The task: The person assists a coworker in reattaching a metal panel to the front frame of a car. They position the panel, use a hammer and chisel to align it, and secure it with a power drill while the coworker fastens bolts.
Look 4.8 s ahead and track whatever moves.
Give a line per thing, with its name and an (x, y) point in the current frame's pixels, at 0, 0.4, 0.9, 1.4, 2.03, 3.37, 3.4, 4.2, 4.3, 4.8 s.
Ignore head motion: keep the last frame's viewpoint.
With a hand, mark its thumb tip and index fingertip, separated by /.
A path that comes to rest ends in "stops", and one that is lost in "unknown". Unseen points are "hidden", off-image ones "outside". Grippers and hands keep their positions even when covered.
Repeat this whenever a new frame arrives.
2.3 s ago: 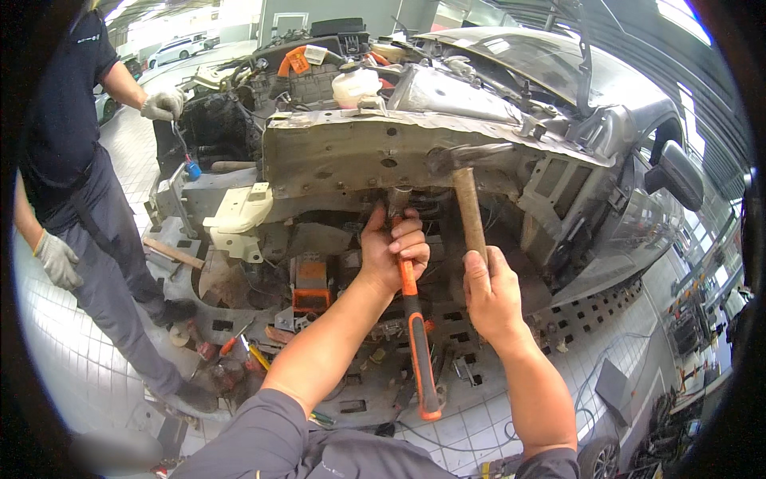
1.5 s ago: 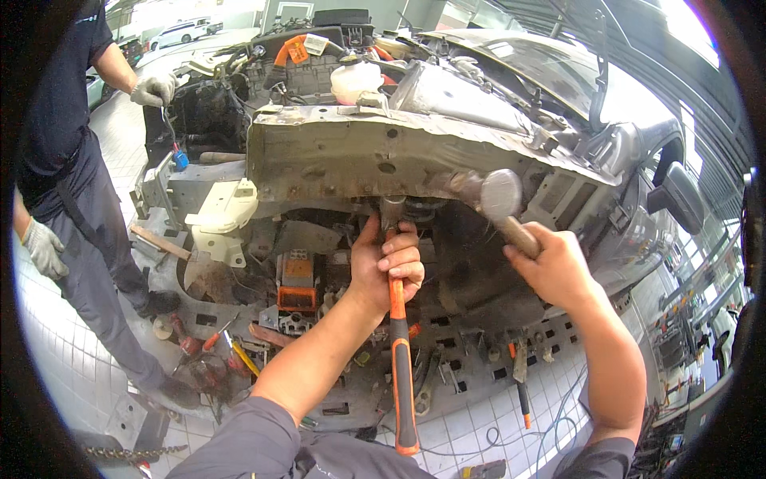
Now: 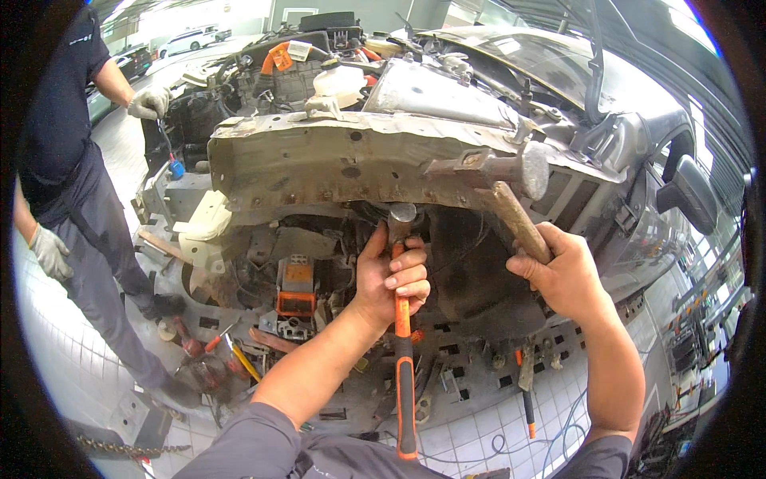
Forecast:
orange and black handled ball-peen hammer: (403, 329) (395, 324) (384, 325) (383, 323) (373, 319) (414, 326) (413, 326) (404, 320) (405, 323) (429, 324)
wooden-handled body hammer: (519, 222) (512, 210) (567, 186) (542, 213) (498, 225) (526, 232) (524, 229) (535, 217) (578, 213) (599, 227)
left hand: (384, 225)/(406, 244) (378, 221)/(403, 240) (376, 221)/(399, 245) (377, 222)/(398, 244) (366, 218)/(388, 240) (402, 218)/(424, 239) (402, 218)/(424, 239) (393, 215)/(415, 235) (396, 216)/(419, 239) (428, 217)/(449, 243)
right hand: (509, 264)/(523, 246) (527, 232)/(535, 233) (566, 214)/(566, 220) (537, 232)/(544, 231) (514, 244)/(530, 245) (527, 253)/(547, 250) (527, 253)/(547, 250) (534, 246)/(547, 242) (555, 241)/(560, 242) (577, 252)/(577, 253)

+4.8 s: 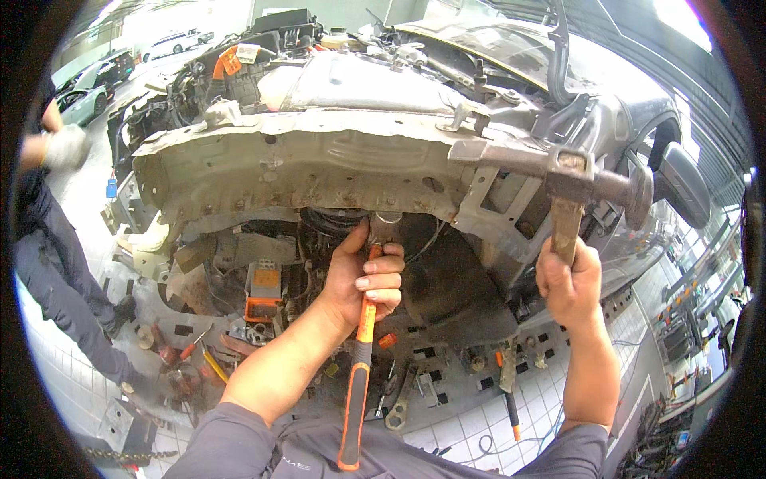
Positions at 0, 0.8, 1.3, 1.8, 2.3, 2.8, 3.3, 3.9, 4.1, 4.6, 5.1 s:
orange and black handled ball-peen hammer: (364, 338) (333, 343) (224, 354) (205, 397) (191, 408) (185, 414) (222, 454) (262, 431) (254, 437) (252, 438) (263, 437)
wooden-handled body hammer: (565, 225) (483, 238) (377, 327) (512, 294) (559, 374) (455, 268) (419, 417) (341, 419) (324, 414) stops
left hand: (361, 220)/(382, 249) (314, 226)/(342, 257) (190, 275)/(217, 281) (213, 339)/(221, 359) (201, 354)/(208, 370) (182, 363)/(189, 371) (224, 427)/(227, 430) (261, 439)/(264, 423) (264, 425)/(266, 409) (265, 425)/(260, 408) outside
right hand: (536, 257)/(538, 257) (467, 268)/(479, 274) (363, 357)/(372, 356) (359, 360)/(384, 335) (373, 418)/(380, 386) (398, 291)/(410, 301) (396, 421)/(393, 424) (333, 442)/(339, 441) (318, 457)/(325, 454) outside (501, 400)/(493, 404)

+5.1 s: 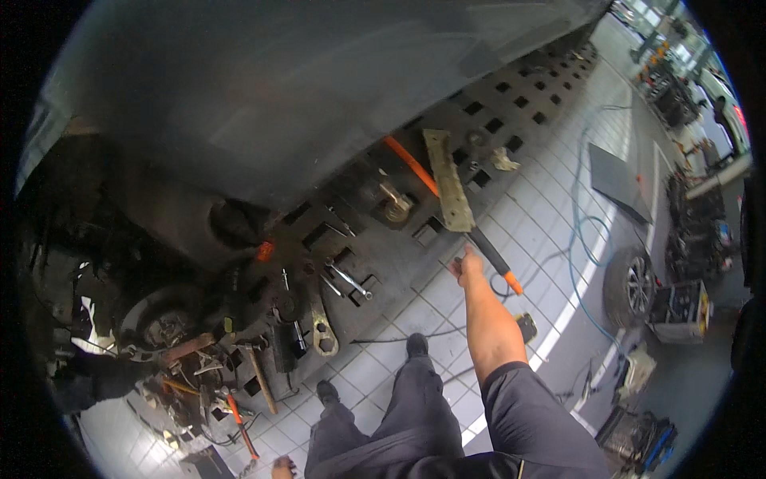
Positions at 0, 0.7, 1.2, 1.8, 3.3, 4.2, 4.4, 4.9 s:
long beige sheet-metal panel: (449, 182) (458, 285) (202, 467) (104, 431) hidden hidden hidden hidden
left hand: (283, 456)/(290, 461) (337, 448)/(338, 443) outside/(222, 467) unknown
right hand: (468, 244)/(460, 253) (490, 348)/(481, 339) outside (108, 461)/(101, 427) unknown

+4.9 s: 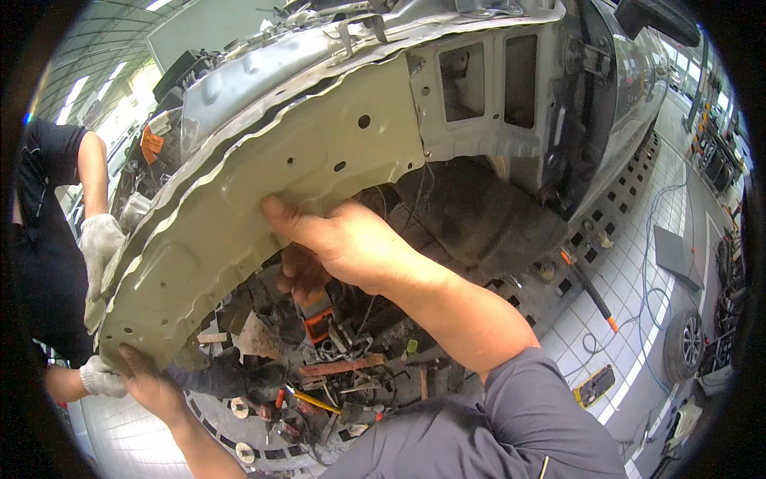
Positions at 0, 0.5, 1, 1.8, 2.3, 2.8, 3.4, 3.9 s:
wooden-handled body hammer: (424, 381) (424, 381) (424, 381) (424, 381) (424, 381) (438, 384) (383, 428) (184, 421)
long beige sheet-metal panel: (237, 206) (239, 205) (242, 210) (246, 209) (103, 300) (138, 281) (211, 246) (202, 252)
left hand: (121, 349)/(121, 331) (118, 349)/(118, 331) (124, 366)/(119, 347) (125, 341)/(126, 320) (106, 353)/(116, 344) (112, 353)/(119, 333) (163, 318)/(194, 296) (167, 315)/(211, 298)
right hand: (268, 198)/(280, 255) (400, 170)/(364, 207) (414, 161)/(399, 176) (412, 164)/(388, 189) (406, 374)/(423, 382) (427, 409)/(435, 402) outside/(364, 475) (162, 463)/(179, 463)

